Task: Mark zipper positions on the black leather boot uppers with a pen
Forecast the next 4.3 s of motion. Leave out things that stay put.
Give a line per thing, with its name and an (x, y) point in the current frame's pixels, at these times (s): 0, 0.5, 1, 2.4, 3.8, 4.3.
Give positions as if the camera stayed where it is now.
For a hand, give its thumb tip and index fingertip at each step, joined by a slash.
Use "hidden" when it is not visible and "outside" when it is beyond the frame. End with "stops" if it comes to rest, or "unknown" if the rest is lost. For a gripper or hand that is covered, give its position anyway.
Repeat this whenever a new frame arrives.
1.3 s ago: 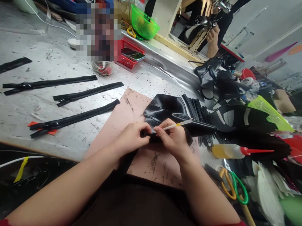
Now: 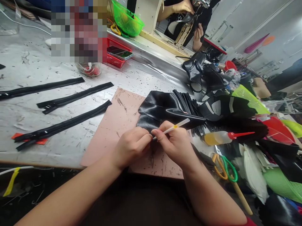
black leather boot upper: (160, 111) (161, 112) (161, 113) (161, 112) (166, 117) (164, 115)
white marking pen: (172, 129) (187, 125) (179, 125) (173, 122) (182, 135) (192, 125)
black zipper: (126, 171) (142, 137) (144, 139) (145, 139) (159, 143) (150, 140)
left hand: (149, 139)/(149, 144) (145, 136)/(149, 135) (146, 137)/(150, 132) (145, 136)/(147, 133) (152, 147)/(155, 152) (146, 138)/(147, 133)
right hand: (154, 130)/(159, 139) (166, 124)/(168, 133) (163, 126)/(164, 132) (157, 123)/(160, 129) (168, 134)/(171, 143) (178, 123)/(175, 130)

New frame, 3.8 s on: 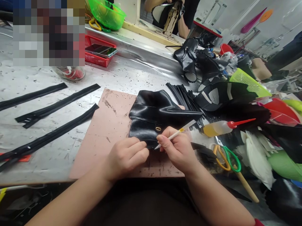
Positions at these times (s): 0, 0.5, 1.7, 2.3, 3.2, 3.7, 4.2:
black leather boot upper: (155, 117) (154, 115) (159, 114) (158, 115) (160, 112) stops
white marking pen: (174, 135) (184, 123) (173, 128) (180, 126) (179, 125) (180, 125) (177, 122)
black zipper: (151, 146) (142, 143) (152, 142) (148, 136) (149, 137) (149, 139) (159, 143)
left hand: (144, 151)/(147, 156) (137, 141)/(138, 135) (146, 142)/(148, 142) (154, 140)/(154, 133) (154, 140)/(155, 136) (153, 140)/(156, 137) (155, 139)/(157, 139)
right hand: (158, 135)/(162, 145) (168, 122)/(167, 130) (162, 122)/(160, 125) (168, 126)/(167, 132) (167, 126)/(166, 132) (167, 126)/(167, 133) (169, 121)/(169, 131)

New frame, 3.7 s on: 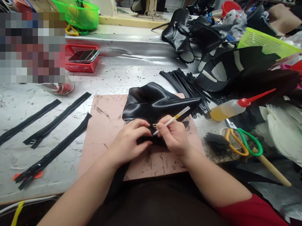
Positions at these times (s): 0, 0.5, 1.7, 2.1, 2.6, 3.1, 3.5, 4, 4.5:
white marking pen: (172, 121) (168, 117) (176, 119) (172, 116) (179, 115) (199, 123) (192, 124) (192, 118) (185, 120)
black zipper: (144, 140) (155, 142) (146, 138) (146, 139) (146, 140) (146, 137) (146, 138) (147, 139) (148, 144)
right hand: (158, 124)/(160, 131) (158, 119)/(162, 129) (163, 123)/(164, 130) (161, 119)/(164, 128) (170, 114)/(172, 124) (185, 123)/(182, 131) (178, 126)/(178, 133) (179, 121)/(177, 128) (174, 125)/(176, 134)

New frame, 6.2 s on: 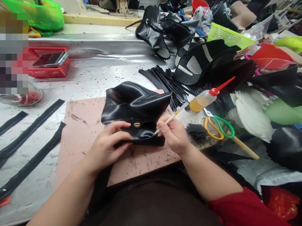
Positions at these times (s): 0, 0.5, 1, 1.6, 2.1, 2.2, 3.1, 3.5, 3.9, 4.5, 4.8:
black leather boot upper: (134, 111) (137, 118) (139, 125) (141, 126) (142, 124) (141, 123) (141, 117) (141, 117) (141, 118) (141, 120) (141, 120)
white marking pen: (171, 118) (203, 151) (189, 166) (175, 161) (205, 200) (199, 188) (189, 171) (185, 174) (183, 173) (179, 175) (168, 179)
black zipper: (126, 143) (127, 161) (129, 178) (129, 180) (133, 178) (133, 178) (133, 178) (133, 178) (133, 178) (133, 178) (129, 178)
left hand: (127, 140)/(131, 140) (134, 159)/(138, 154) (130, 185)/(127, 173) (152, 156)/(153, 156) (145, 159)/(156, 162) (144, 160)/(157, 163) (146, 161)/(156, 163) (145, 161)/(156, 163) (145, 161)/(156, 163) (134, 156)/(141, 152) (133, 160)/(139, 155)
right hand: (158, 123)/(159, 130) (176, 155)/(172, 160) (174, 164)/(168, 165) (177, 167)/(168, 170) (183, 176)/(173, 169) (181, 174)/(172, 172) (176, 164)/(173, 171) (172, 167)/(168, 171) (170, 167)/(166, 171) (165, 170)/(160, 172) (155, 173)/(150, 177)

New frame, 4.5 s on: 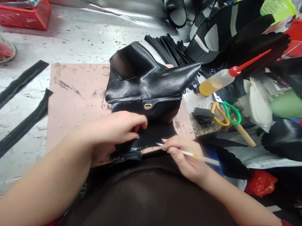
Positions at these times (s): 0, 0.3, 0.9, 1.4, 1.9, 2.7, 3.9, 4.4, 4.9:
white marking pen: (188, 154) (177, 157) (168, 150) (166, 151) (161, 152) (182, 152) (201, 144) (190, 147) (199, 121)
left hand: (136, 134)/(142, 131) (134, 138)/(141, 134) (129, 145)/(140, 139) (128, 144)/(139, 139) (130, 145)/(139, 140) (132, 143)/(139, 138) (130, 142)/(140, 137) (130, 142)/(140, 137) (131, 140)/(138, 135)
right hand: (171, 149)/(165, 151) (160, 151)/(155, 155) (152, 150)/(151, 154) (150, 150)/(149, 155) (144, 153)/(143, 157) (165, 148)/(162, 153) (184, 138)/(182, 145) (174, 143)/(173, 148) (188, 116)/(190, 114)

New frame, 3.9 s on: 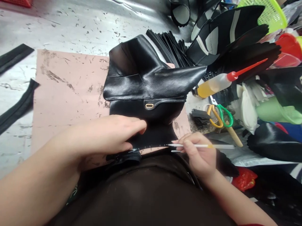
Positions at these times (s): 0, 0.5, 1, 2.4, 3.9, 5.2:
black leather boot upper: (146, 93) (147, 93) (147, 95) (123, 113) (132, 100) (131, 100)
white marking pen: (201, 146) (190, 148) (199, 124) hidden (192, 119) (192, 119)
black zipper: (127, 156) (128, 156) (129, 157) (128, 153) (137, 146) (135, 145)
left hand: (129, 143)/(139, 138) (130, 143)/(140, 137) (131, 140)/(137, 135) (92, 168)/(102, 166) (128, 167)/(126, 147) (128, 166)/(129, 151)
right hand: (185, 139)/(183, 146) (175, 144)/(173, 149) (188, 117)/(189, 115) (143, 134)/(124, 113) (149, 136)/(145, 127) (147, 132)/(145, 126)

